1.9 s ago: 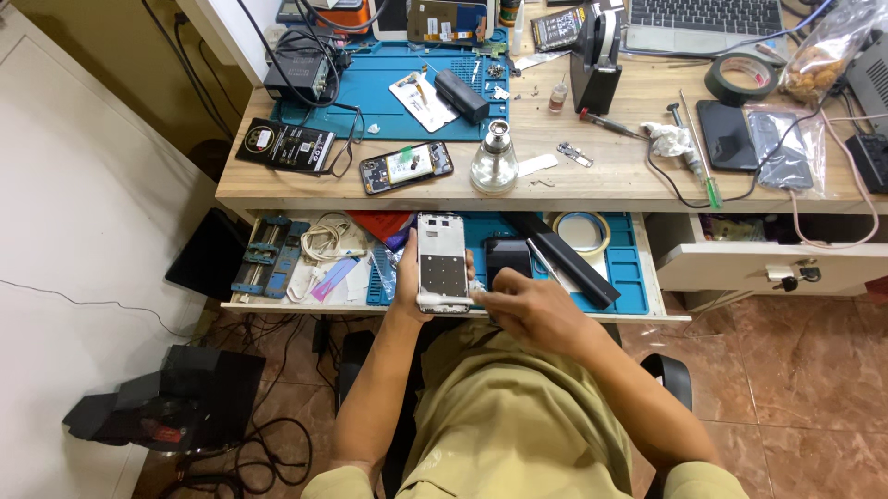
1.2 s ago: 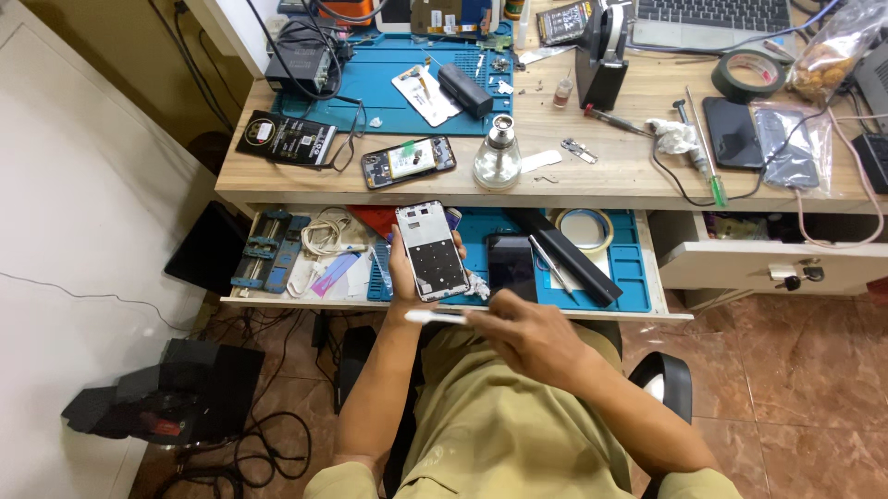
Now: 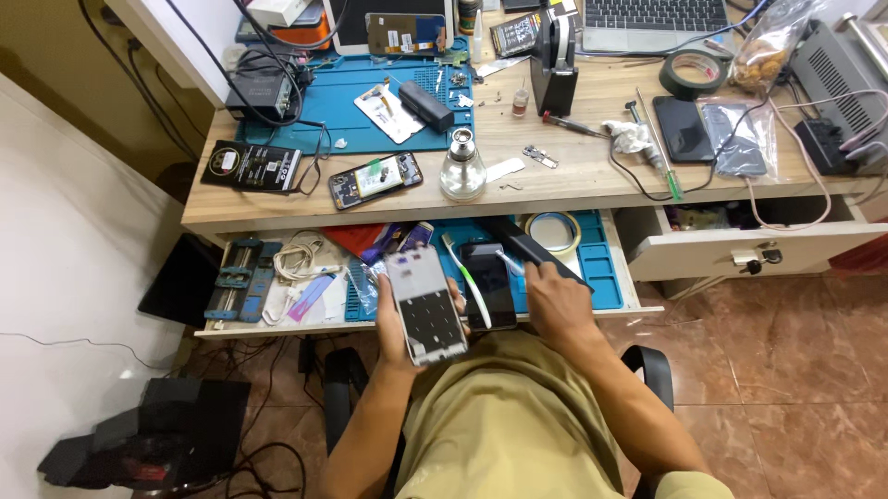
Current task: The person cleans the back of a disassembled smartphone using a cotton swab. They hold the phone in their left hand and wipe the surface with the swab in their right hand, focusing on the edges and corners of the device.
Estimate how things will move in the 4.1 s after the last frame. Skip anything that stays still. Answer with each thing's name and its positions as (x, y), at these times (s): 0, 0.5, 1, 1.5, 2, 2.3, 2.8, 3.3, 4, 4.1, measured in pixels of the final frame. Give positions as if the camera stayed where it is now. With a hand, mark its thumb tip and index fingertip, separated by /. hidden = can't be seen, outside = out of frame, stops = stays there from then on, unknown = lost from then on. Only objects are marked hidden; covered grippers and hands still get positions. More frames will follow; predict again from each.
silver and black smartphone frame: (425, 305) (464, 329) (473, 333) stops
silver precision knife: (519, 266) (535, 302) (532, 295) (534, 299) (528, 302) (528, 302) (531, 304) (533, 308) (538, 301) (539, 300)
left hand: (382, 272)/(449, 280) (415, 287)/(489, 300) (425, 289)/(497, 300) (422, 288)/(492, 288) (426, 286)/(489, 275) (429, 285)/(491, 276) (427, 288)/(486, 274) (430, 287)/(486, 277) (432, 291)/(500, 310) (424, 284)/(499, 308)
right hand: (541, 294)/(534, 275) (498, 287)/(495, 272) (498, 283)/(497, 273) (500, 282)/(500, 275) (495, 284)/(495, 277) (492, 284)/(492, 277) (496, 283)/(496, 277) stops

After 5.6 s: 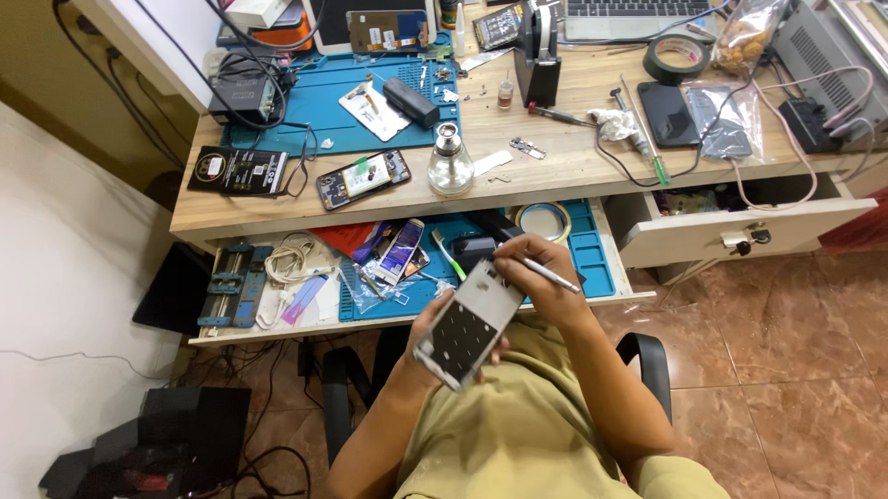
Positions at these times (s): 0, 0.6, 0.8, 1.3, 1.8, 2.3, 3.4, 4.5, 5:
silver and black smartphone frame: (469, 323) (432, 306) (432, 310) (432, 312) (435, 313) (421, 307) (403, 302) (378, 274) (428, 291)
silver precision knife: (544, 272) (539, 292) (546, 294) (533, 297) (532, 294) (534, 298) (507, 334) (425, 267) (447, 273)
left hand: (459, 292)/(502, 321) (479, 320)/(438, 272) (475, 321)/(438, 273) (481, 321)/(441, 276) (483, 323)/(447, 277) (454, 330)/(440, 274) (378, 289)/(427, 272) (322, 268)/(398, 236) (379, 256)/(451, 256)
right hand: (497, 264)/(494, 252) (513, 269)/(512, 250) (503, 276)/(503, 263) (494, 278)/(492, 267) (492, 279)/(488, 268) (487, 289)/(481, 282) (464, 316)/(461, 310) (420, 309)/(417, 278) (425, 297)/(433, 238)

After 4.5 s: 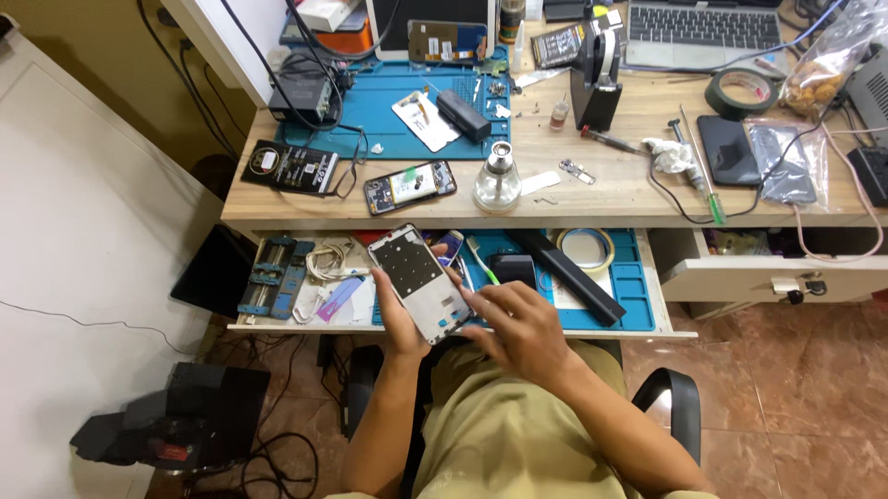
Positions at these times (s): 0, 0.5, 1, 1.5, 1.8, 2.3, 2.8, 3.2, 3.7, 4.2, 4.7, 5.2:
silver and black smartphone frame: (420, 283) (470, 306) (469, 302) (425, 288) (386, 283) (346, 289) (365, 289) (405, 291) (428, 296) (431, 300) (444, 308) (445, 309)
silver precision knife: (469, 281) (495, 291) (521, 300) (478, 285) stops
white cotton swab: hidden hidden hidden hidden hidden hidden (460, 277) (471, 263) (480, 331) (482, 331) (482, 298) (481, 281)
left hand: (368, 271)/(443, 247) (426, 266)/(495, 273) (424, 277)/(502, 262) (394, 270)/(433, 245) (340, 275)/(406, 245) (288, 289)/(360, 246) (311, 282)/(385, 246) (361, 265)/(421, 251) (390, 266)/(463, 271) (388, 262)/(463, 268) (409, 269)/(469, 272) (404, 271)/(475, 284)
right hand: (462, 324)/(462, 293) (471, 314)/(482, 254) (474, 354)/(493, 293) (559, 282)/(556, 275) (532, 290)/(531, 281) (487, 291)/(484, 288) (468, 290)/(470, 285) (473, 274)/(470, 270) (483, 326)/(474, 336) (488, 325)/(475, 338) (488, 300)/(478, 307) (490, 278)/(478, 284)

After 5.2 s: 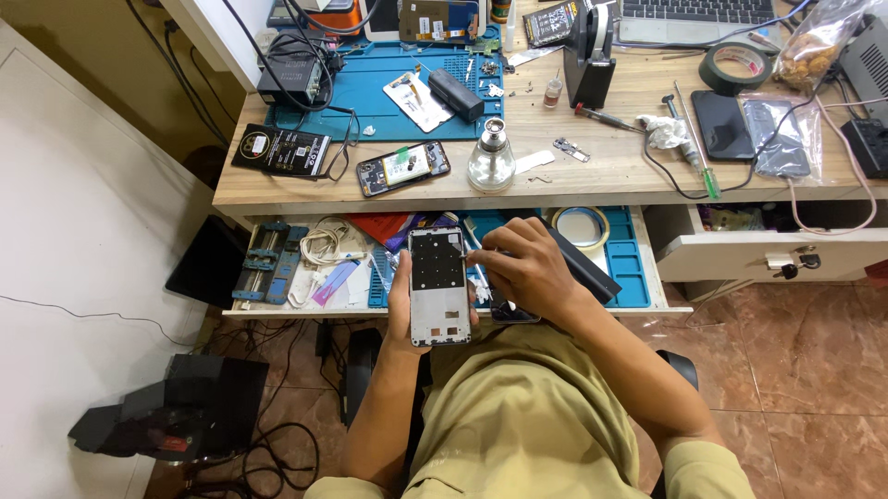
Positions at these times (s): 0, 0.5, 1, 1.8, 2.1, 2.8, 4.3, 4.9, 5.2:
silver and black smartphone frame: (438, 287) (439, 290) (435, 286) (436, 287) (431, 285) (402, 273) (451, 286) (475, 299) (466, 293)
white cotton swab: (473, 256) (477, 243) (471, 261) (474, 263) (470, 289) (464, 298) (448, 314) (456, 259) (456, 307)
left hand: (396, 249)/(468, 261) (403, 249)/(471, 258) (396, 248)/(466, 260) (398, 250)/(469, 260) (392, 247)/(456, 248) (355, 260)/(422, 241) (423, 269)/(474, 245) (448, 262)/(480, 269) (444, 264)/(486, 266)
right hand: (483, 253)/(471, 260) (487, 245)/(475, 250) (480, 260)/(471, 264) (484, 262)/(474, 267) (479, 288)/(469, 294) (474, 300)/(466, 306) (458, 310)/(448, 319) (470, 263)/(459, 265) (465, 305)/(457, 314)

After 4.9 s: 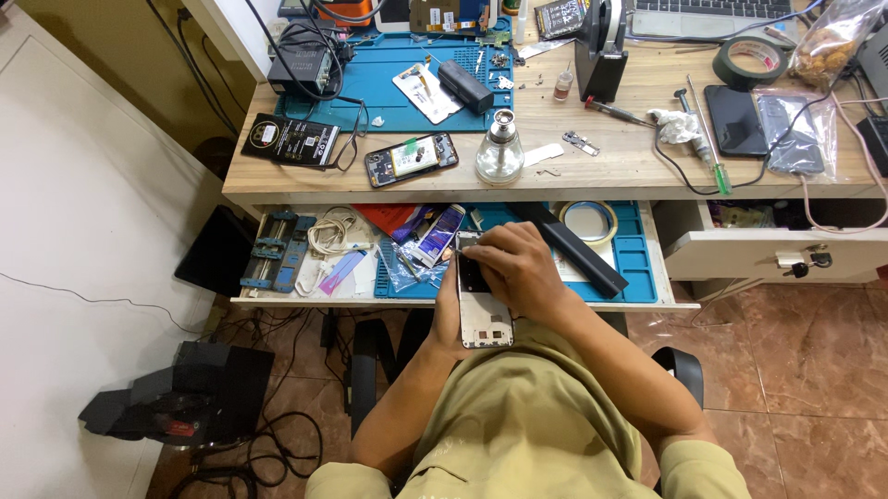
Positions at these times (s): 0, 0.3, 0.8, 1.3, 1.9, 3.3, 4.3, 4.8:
white cotton swab: (465, 251) (464, 298) (465, 272) (464, 315) (458, 327) (476, 247) (480, 238) (486, 234)
left hand: (456, 253)/(488, 260) (452, 255)/(494, 258) (443, 246)/(478, 253) (447, 257)/(482, 268) (452, 249)/(493, 258) (463, 254)/(503, 247) stops
right hand: (478, 255)/(467, 257) (473, 297)/(464, 305) (480, 275)/(468, 275) (472, 311)/(468, 318) (473, 321)/(464, 330) (488, 256)/(476, 254) (491, 247)/(482, 241) (487, 244)/(480, 236)

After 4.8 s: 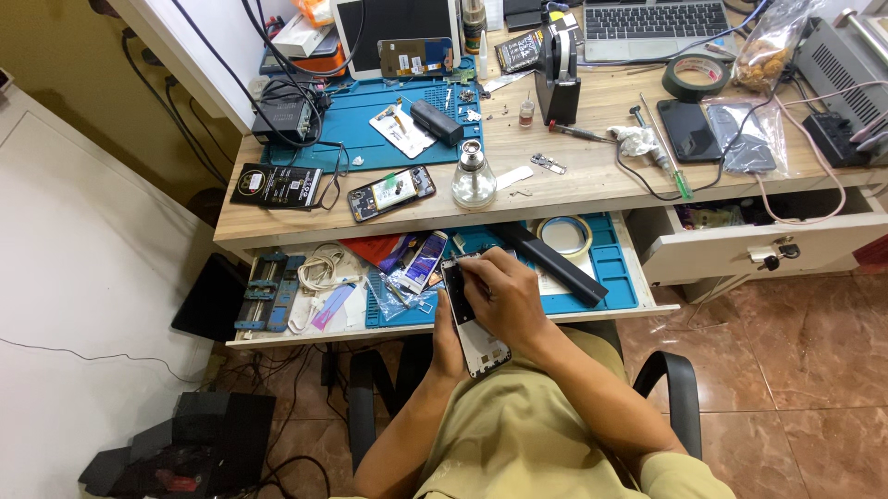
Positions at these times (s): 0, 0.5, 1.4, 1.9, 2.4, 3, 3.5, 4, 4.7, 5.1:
silver and black smartphone frame: (473, 316) (470, 314) (441, 306) (323, 301) (369, 289) (413, 287) (412, 287) (394, 283) (391, 268) (412, 271)
white and green toothbrush: (464, 266) (464, 266) (464, 266) (464, 266) (465, 271) (413, 250) (418, 244) (424, 274) (435, 266) (412, 254)
white cotton swab: (463, 259) (488, 251) (499, 245) (429, 292) hidden hidden hidden hidden hidden hidden
left hand: (443, 284)/(484, 266) (428, 292)/(495, 285) (398, 285)/(449, 267) (278, 302)/(333, 265) (322, 276)/(383, 253) (379, 275)/(415, 252) (385, 271)/(412, 248) (363, 269)/(389, 244) (347, 260)/(393, 232) (376, 260)/(408, 238)
right hand: (465, 269)/(457, 262) (495, 257)/(487, 251) (502, 255)/(495, 247) (443, 297)/(440, 292) (478, 284)/(477, 268) (441, 264)/(427, 239) (456, 268)/(429, 244) (467, 290)/(436, 277) (476, 284)/(444, 272) (449, 274)/(418, 253)

